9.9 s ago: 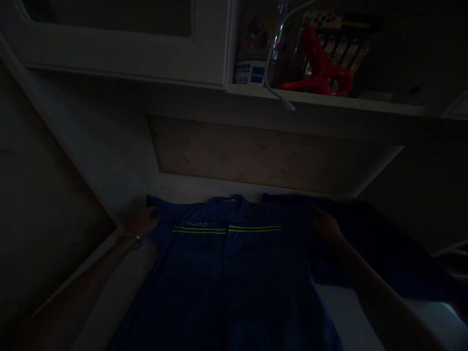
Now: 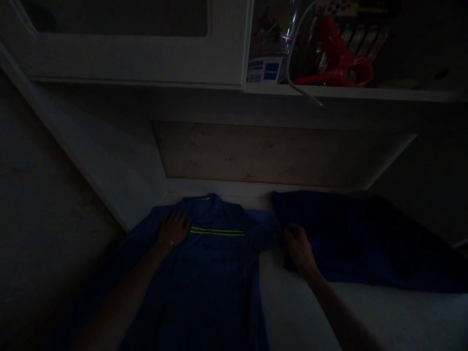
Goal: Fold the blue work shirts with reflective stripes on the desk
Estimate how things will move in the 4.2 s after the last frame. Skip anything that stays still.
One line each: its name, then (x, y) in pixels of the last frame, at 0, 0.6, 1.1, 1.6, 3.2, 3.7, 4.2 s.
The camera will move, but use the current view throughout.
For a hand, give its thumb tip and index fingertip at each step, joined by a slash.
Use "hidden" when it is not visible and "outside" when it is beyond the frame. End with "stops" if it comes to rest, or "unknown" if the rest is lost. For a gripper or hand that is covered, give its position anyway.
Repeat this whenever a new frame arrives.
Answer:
blue work shirt with thin reflective stripes: (201, 278) (208, 260) (197, 256) (203, 234) stops
dark blue work shirt with wide reflective stripes: (358, 241) (358, 241) (358, 241) (358, 241) (365, 290) (350, 293) (345, 310)
left hand: (189, 223)/(186, 214) (193, 208)/(190, 203) (213, 208)/(215, 201) (249, 211)/(247, 203) (342, 292)/(344, 278) unknown
right hand: (287, 228)/(288, 225) (255, 232)/(252, 222) unknown

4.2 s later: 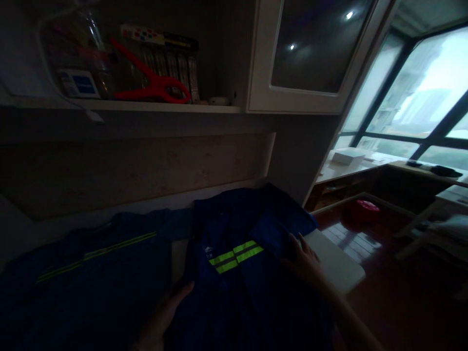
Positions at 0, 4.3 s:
dark blue work shirt with wide reflective stripes: (245, 288) (116, 269)
dark blue work shirt with wide reflective stripes: (291, 210) (268, 274)
left hand: (187, 281)/(190, 280) (249, 315)/(253, 294)
right hand: (284, 256)/(291, 235) (279, 248)/(279, 227)

